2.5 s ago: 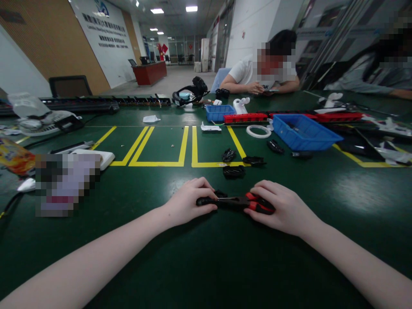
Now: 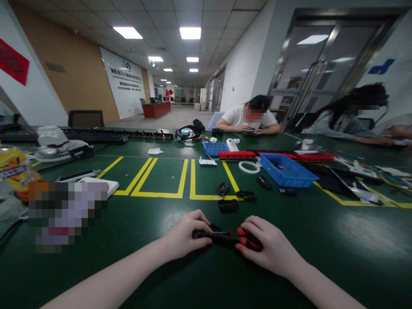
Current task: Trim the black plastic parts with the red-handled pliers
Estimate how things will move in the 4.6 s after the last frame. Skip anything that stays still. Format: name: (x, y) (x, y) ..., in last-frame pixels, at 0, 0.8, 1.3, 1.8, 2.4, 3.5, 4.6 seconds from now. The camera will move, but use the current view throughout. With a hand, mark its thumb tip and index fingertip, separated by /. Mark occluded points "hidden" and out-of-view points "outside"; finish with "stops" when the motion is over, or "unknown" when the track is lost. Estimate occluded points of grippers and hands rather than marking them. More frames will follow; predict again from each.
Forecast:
left hand: (210, 241)/(213, 237) (210, 241)/(213, 236) (209, 240)/(213, 236) (209, 240)/(211, 236) (208, 241)/(212, 238) (207, 253)/(213, 236) (210, 252)/(213, 236)

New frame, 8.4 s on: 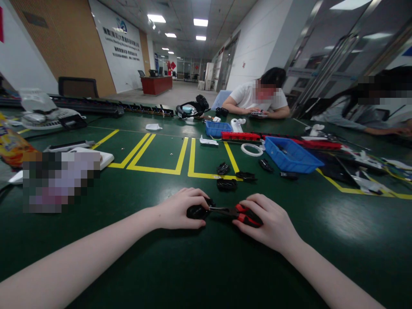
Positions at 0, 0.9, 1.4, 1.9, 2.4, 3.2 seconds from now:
left hand: (204, 226)/(209, 212) (203, 218)/(207, 213) stops

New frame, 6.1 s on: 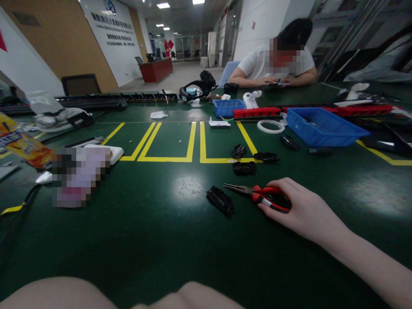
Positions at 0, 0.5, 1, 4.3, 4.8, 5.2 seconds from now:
red-handled pliers: (254, 194) (256, 193) (259, 199) (257, 202) stops
right hand: (261, 204)/(266, 190) (265, 204)/(268, 185) (270, 206)/(271, 180) (269, 209)/(265, 186) stops

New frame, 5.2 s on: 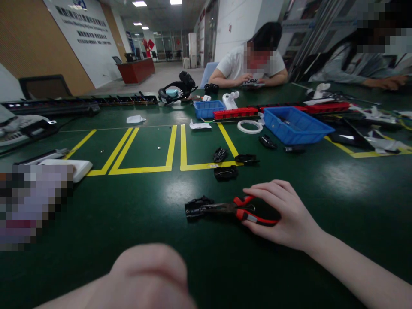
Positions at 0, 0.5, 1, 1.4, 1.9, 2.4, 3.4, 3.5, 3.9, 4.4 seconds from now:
right hand: (247, 216)/(245, 191) (247, 216)/(245, 194) (244, 217)/(243, 197) (244, 218)/(243, 198) stops

